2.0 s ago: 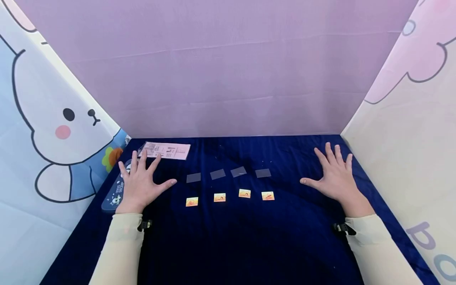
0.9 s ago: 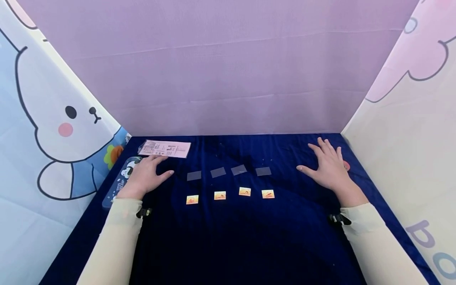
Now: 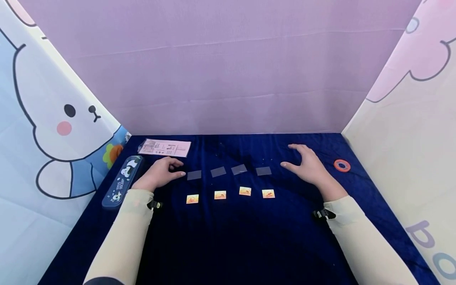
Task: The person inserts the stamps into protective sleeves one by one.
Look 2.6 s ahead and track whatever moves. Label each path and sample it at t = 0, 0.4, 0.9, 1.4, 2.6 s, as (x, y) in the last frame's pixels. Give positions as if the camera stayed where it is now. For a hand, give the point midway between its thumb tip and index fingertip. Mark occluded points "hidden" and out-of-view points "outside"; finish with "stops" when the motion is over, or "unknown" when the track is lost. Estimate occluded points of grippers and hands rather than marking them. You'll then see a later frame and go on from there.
clear plastic sleeve: (194, 175) (194, 175) (194, 174) (186, 168) (169, 158)
left hand: (182, 169) (186, 172) (187, 175) (179, 170) (166, 158)
right hand: (284, 154) (273, 156) (263, 157) (254, 159) (226, 169)

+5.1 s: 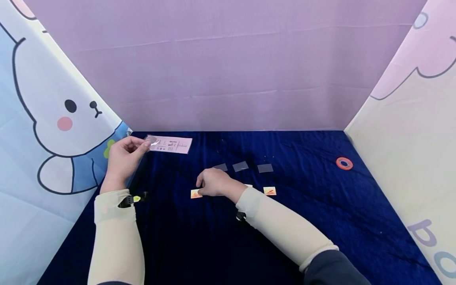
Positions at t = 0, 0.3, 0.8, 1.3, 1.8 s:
clear plastic sleeve: (152, 142) (152, 141) (154, 137) (160, 135) (170, 135)
yellow-orange stamp: (197, 193) (197, 193) (204, 182) (215, 166) (230, 152)
left hand: (145, 144) (145, 143) (147, 138) (152, 136) (163, 134)
right hand: (196, 191) (198, 195) (203, 184) (213, 168) (229, 154)

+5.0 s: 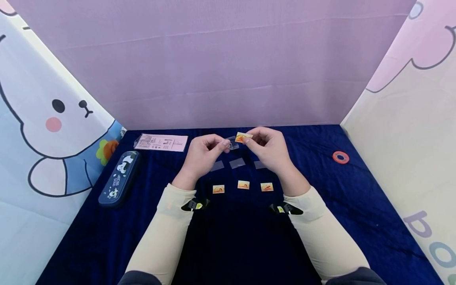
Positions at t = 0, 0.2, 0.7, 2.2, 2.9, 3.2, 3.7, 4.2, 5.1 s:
yellow-orange stamp: (243, 138) (242, 139) (242, 142) (242, 143) (238, 141) stops

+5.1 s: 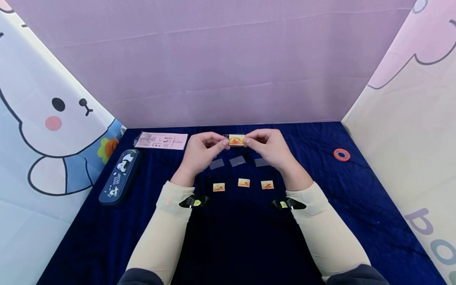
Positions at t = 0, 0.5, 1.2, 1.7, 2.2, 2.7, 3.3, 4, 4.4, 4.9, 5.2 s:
clear plastic sleeve: (234, 141) (235, 141) (234, 141) (226, 136) (207, 131) (196, 136) (196, 151) (197, 164) stops
yellow-orange stamp: (237, 140) (237, 141) (235, 141) (227, 136) (207, 131) (196, 136) (196, 151) (198, 164) stops
left hand: (226, 142) (227, 143) (227, 143) (219, 139) (198, 133) (189, 136) (189, 150) (190, 164) (188, 165) (193, 161) (199, 160)
right hand: (242, 140) (242, 141) (242, 141) (242, 141) (235, 151) (226, 164) (224, 173) (221, 182) (221, 185) stops

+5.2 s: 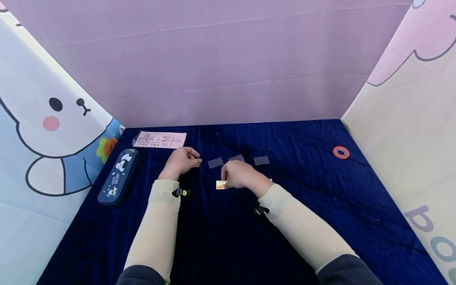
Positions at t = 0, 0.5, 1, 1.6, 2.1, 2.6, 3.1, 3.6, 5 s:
clear plastic sleeve: (215, 162) (215, 162) (215, 162) (215, 159) (217, 149) (218, 138) (224, 137) (230, 139) (231, 141)
yellow-orange stamp: (222, 184) (225, 183) (233, 169) (248, 149) (252, 140) (253, 135) (249, 132) (245, 134) (242, 136)
left hand: (198, 159) (209, 161) (211, 163) (211, 160) (213, 147) (215, 139) (219, 139) (224, 142) (226, 143)
right hand: (223, 186) (228, 184) (235, 171) (250, 150) (253, 140) (254, 134) (251, 131) (248, 133) (245, 138)

